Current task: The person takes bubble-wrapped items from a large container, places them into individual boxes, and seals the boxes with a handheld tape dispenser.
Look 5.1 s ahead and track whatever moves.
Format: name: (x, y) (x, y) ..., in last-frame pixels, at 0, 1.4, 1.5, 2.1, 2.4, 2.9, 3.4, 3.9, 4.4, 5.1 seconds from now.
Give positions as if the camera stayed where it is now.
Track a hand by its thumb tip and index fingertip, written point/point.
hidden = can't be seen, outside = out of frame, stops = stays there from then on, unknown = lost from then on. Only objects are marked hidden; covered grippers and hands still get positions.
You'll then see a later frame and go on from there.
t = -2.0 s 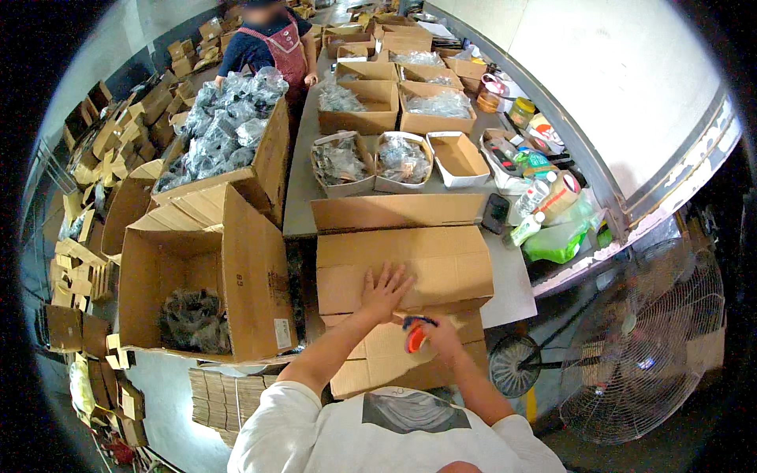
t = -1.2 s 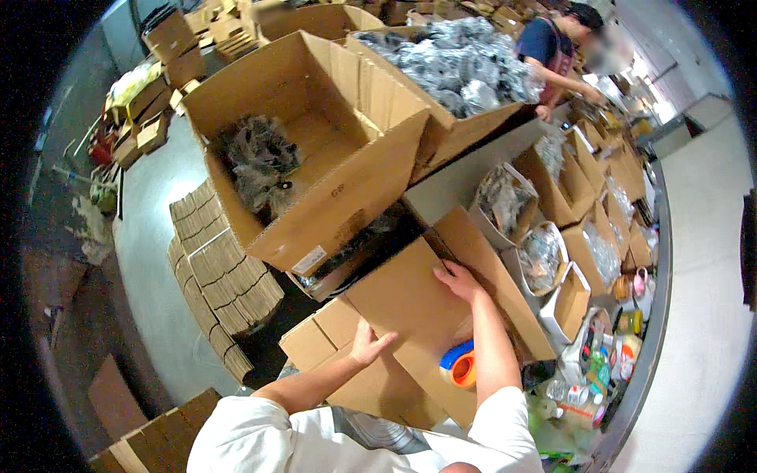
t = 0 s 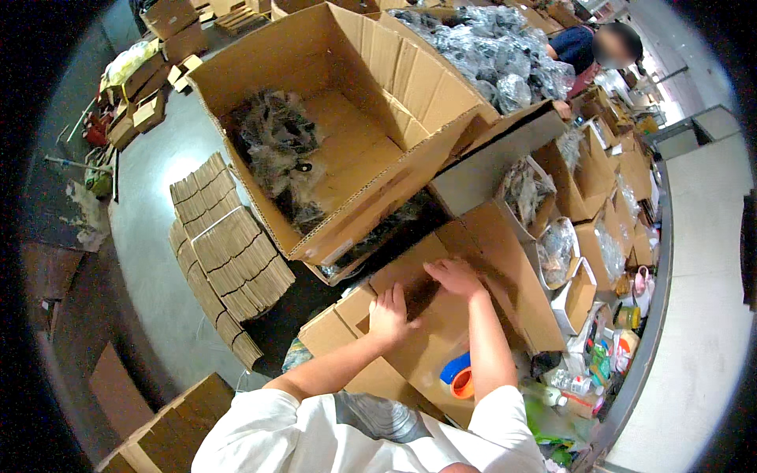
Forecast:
blue and orange tape dispenser: (459, 376) (456, 350) (456, 351) (490, 384) (484, 390) (484, 390) (484, 390) (484, 390) (479, 393) (512, 382)
brown cardboard box: (435, 337) (444, 352) (444, 353) (445, 357) (428, 357) (437, 363) (413, 345) (427, 368) (409, 367) (410, 357)
left hand: (417, 314)/(403, 285) (391, 306)/(388, 301) (388, 307)/(386, 304) (430, 295)/(428, 274) (436, 318)/(435, 306) (469, 342)/(461, 341) (455, 345)/(461, 344) (469, 378)/(475, 363) (456, 364)/(447, 357) (439, 401)/(444, 379)
right hand: (425, 268)/(438, 260) (456, 362)/(451, 338) (455, 362)/(450, 339) (481, 392)/(491, 369) (479, 378)/(484, 374) (466, 404)/(475, 410) (437, 384)/(439, 392) (449, 396)/(447, 396) (476, 394)/(473, 386) (498, 380)/(500, 381)

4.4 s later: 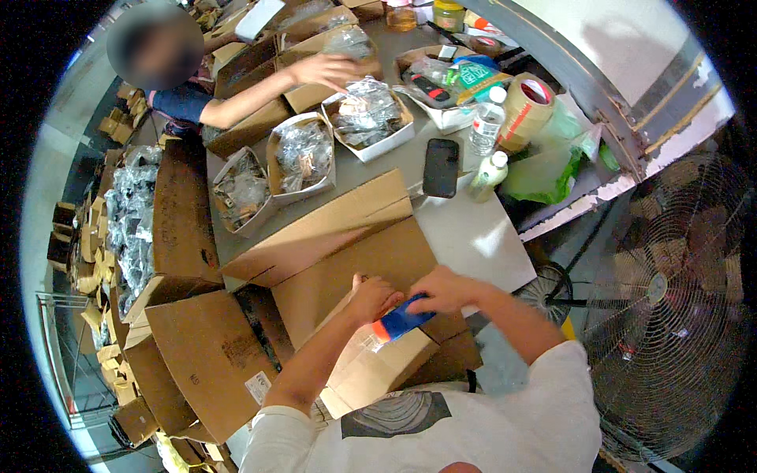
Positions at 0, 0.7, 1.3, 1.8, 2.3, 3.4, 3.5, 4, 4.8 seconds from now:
blue and orange tape dispenser: (402, 318) (438, 241) (476, 267) stops
brown cardboard box: (376, 355) (368, 348) (376, 340) (362, 447) outside hidden hidden hidden hidden
left hand: (397, 299)/(392, 302) (435, 329)/(420, 308) (320, 374)/(331, 364) outside/(342, 465) outside (191, 406)/(184, 399) (193, 394)/(189, 388) (242, 365)/(240, 359) (157, 379)/(160, 381)
right hand: (409, 316)/(413, 303) (430, 258)/(442, 246) (408, 290)/(406, 284) (356, 414)/(356, 406) outside (407, 327)/(410, 319) (413, 332)/(418, 327) (423, 363)/(426, 352) (341, 355)/(337, 343)

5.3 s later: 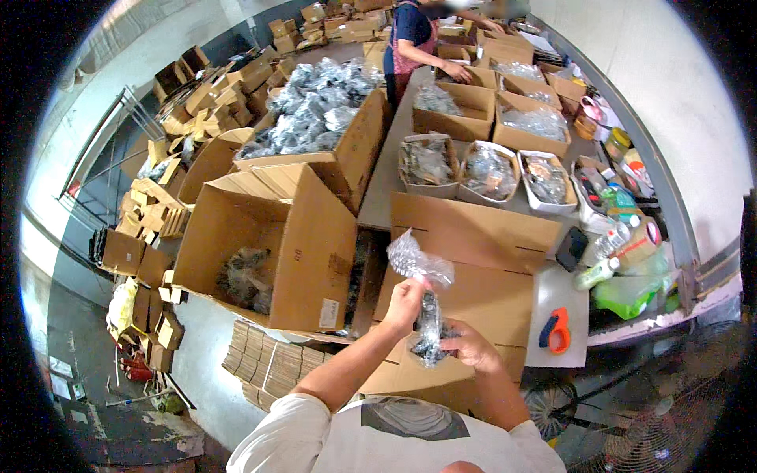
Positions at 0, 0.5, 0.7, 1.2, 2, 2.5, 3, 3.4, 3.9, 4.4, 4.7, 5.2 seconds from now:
bubble-wrapped black parts: (423, 296) (440, 306) (429, 295) (426, 303) (455, 302) (453, 290) (451, 288) (451, 288) (451, 288) (451, 288) (451, 283) (442, 275)
bubble-wrapped black parts: hidden hidden hidden hidden hidden (300, 290) (304, 264) (292, 241) (358, 308) (424, 327) (435, 315) (433, 308)
left hand: (418, 278)/(427, 285) (442, 321)/(431, 303) (428, 316)/(424, 307) (412, 322)/(407, 316) (306, 330)/(336, 327) (283, 309)/(288, 303) (310, 255)/(310, 249) (307, 235)/(295, 234) (364, 311)/(363, 290) (423, 351)/(422, 346) (443, 346)/(448, 338) (433, 319)/(439, 300)
right hand: (441, 342)/(428, 325) (462, 316)/(469, 299) (432, 334)/(440, 313) (432, 321)/(430, 318) (455, 315)/(458, 306) (463, 293)/(477, 287) (468, 360)/(474, 353) (422, 344)/(431, 335) (382, 327)/(385, 280) (459, 328)/(464, 309) (464, 300)/(476, 288) (490, 199)/(490, 198)

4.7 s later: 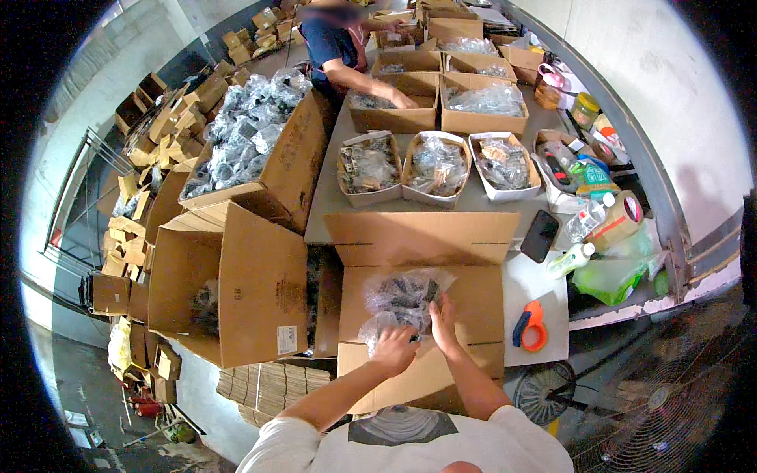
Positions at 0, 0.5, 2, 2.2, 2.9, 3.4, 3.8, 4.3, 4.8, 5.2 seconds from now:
blue and orange tape dispenser: (530, 328) (530, 328) (530, 328) (530, 328) (530, 328) (530, 328) (535, 325) (452, 333) (415, 350) (414, 352)
brown cardboard box: (421, 310) (421, 310) (421, 310) (421, 310) (420, 318) (424, 295) (429, 309) (424, 315) (414, 322) (413, 324)
white cardboard tray: (435, 168) (434, 166) (452, 305) (468, 298) (517, 171) (435, 167) stops
bunch of bagged hardware: (435, 166) (432, 162) hidden (411, 322) stops
left hand: (409, 356)/(413, 347) (396, 328)/(399, 308) (403, 304)/(390, 284) (404, 310)/(392, 291) (401, 406)/(412, 398) (406, 315)/(400, 300) (405, 318)/(406, 302) (411, 312)/(410, 303) (418, 275)/(420, 272) (423, 258)/(419, 257)
right hand: (424, 307)/(437, 291) (435, 196)/(437, 194) (437, 343)/(464, 332) (467, 336)/(503, 329) (540, 225)/(566, 231) (406, 269)/(422, 232) (519, 330)/(524, 322) (442, 343)/(466, 340) (410, 369)/(434, 358) (410, 371)/(435, 359)

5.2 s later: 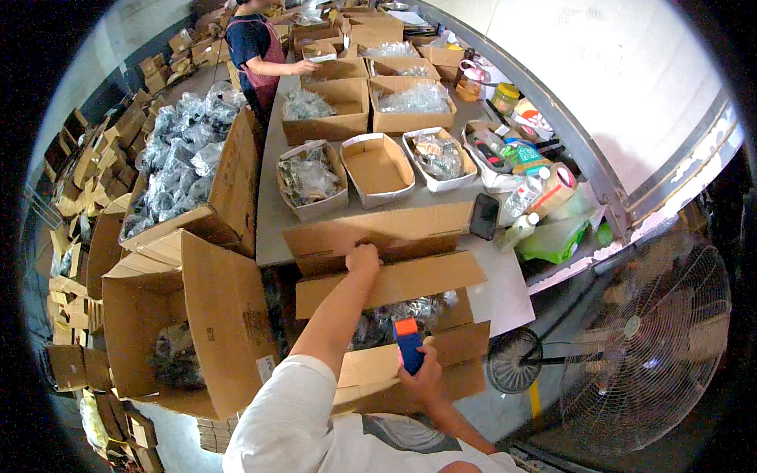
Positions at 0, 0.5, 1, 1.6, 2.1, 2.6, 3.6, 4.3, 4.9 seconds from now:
blue and orange tape dispenser: (409, 344) (411, 342) (397, 354) (400, 368) (407, 298) (376, 346) (376, 346) (402, 321) (352, 341)
brown cardboard box: (393, 322) (397, 324) (396, 312) (394, 296) (385, 297) (371, 307) (390, 321) (414, 323) (410, 329)
left hand: (380, 259)/(376, 259) (393, 367)/(395, 342) unknown
right hand: (403, 367)/(423, 349) (410, 358)/(422, 338) (406, 359)/(416, 338) (410, 357)/(416, 348) (416, 313)/(416, 298) (334, 268)/(337, 268) (329, 294)/(338, 286) (436, 331)/(439, 309) (398, 328)/(375, 309)

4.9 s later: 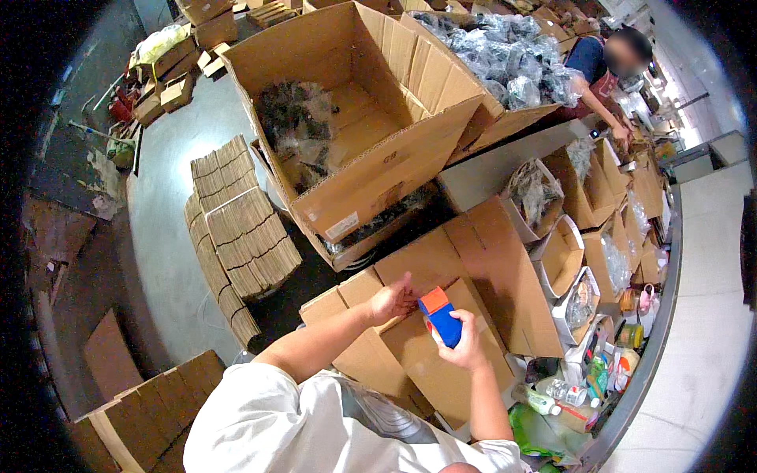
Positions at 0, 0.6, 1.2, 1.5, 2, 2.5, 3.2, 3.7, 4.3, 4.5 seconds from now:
blue and orange tape dispenser: (440, 316) (455, 347) (474, 377) (466, 387) (466, 387) (466, 387) (466, 387) (466, 387) (470, 383) (490, 392)
brown cardboard box: (447, 352) (446, 352) (448, 348) (423, 354) (433, 359) (423, 352) (412, 349) (419, 360) (406, 366) (411, 364)
left hand: (415, 289)/(420, 292) (412, 290)/(409, 291) (422, 307)/(421, 283) (443, 283)/(436, 271) (469, 349)/(466, 344) (476, 336)/(477, 334) (452, 371)/(448, 363) (462, 374)/(469, 362) (458, 365)/(455, 357) (461, 362)/(457, 355)
right hand: (440, 340)/(453, 312) (459, 364)/(461, 337) (469, 393)/(471, 367) (485, 389)/(497, 379) (483, 379)/(484, 380) (438, 386)/(433, 380) (441, 383)/(453, 390) (441, 399)/(438, 398) (475, 391)/(480, 387) (497, 398)/(501, 395)

